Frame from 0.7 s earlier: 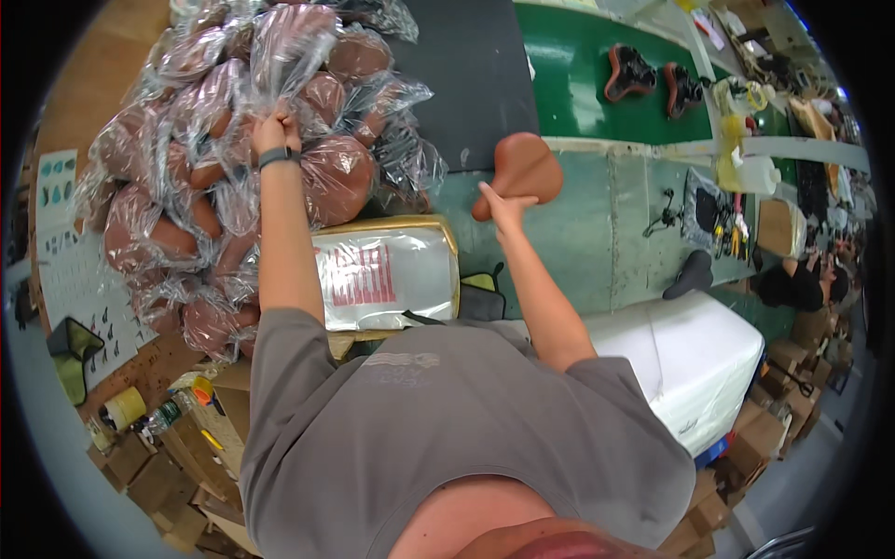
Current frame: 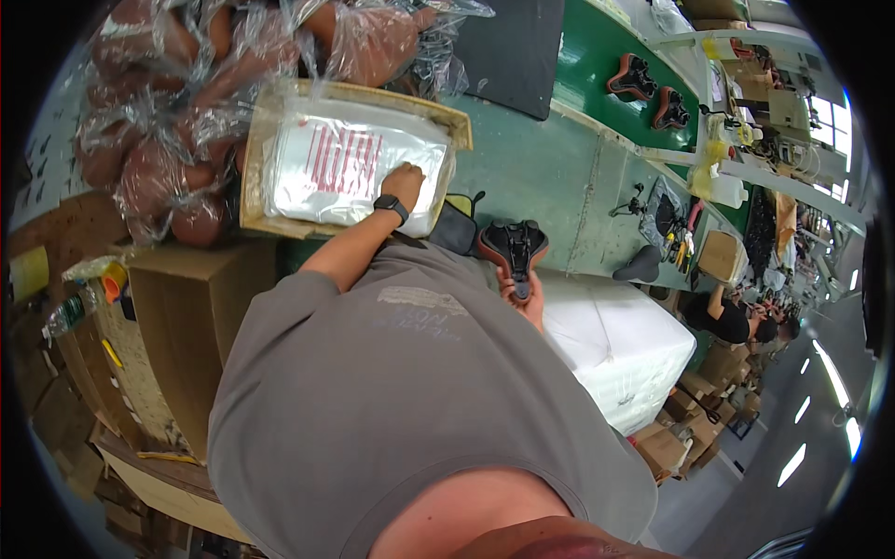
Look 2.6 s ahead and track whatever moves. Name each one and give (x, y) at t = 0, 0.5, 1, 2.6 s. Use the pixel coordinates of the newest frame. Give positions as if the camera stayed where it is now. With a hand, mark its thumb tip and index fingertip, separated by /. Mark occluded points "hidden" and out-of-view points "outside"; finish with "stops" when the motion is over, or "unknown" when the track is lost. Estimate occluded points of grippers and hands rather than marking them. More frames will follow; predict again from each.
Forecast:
brown bicycle saddle: (515, 252) (508, 222) (373, 224) (171, 418)
clear plastic bag with red print: (357, 165) (351, 172) hidden (166, 401)
left hand: (420, 177)/(414, 177) (378, 173)/(376, 169) (376, 265)/(379, 260) (189, 422)/(188, 402)
right hand: (528, 266)/(507, 263) (495, 261)/(489, 246) (405, 266)/(393, 243) (185, 36)/(191, 36)

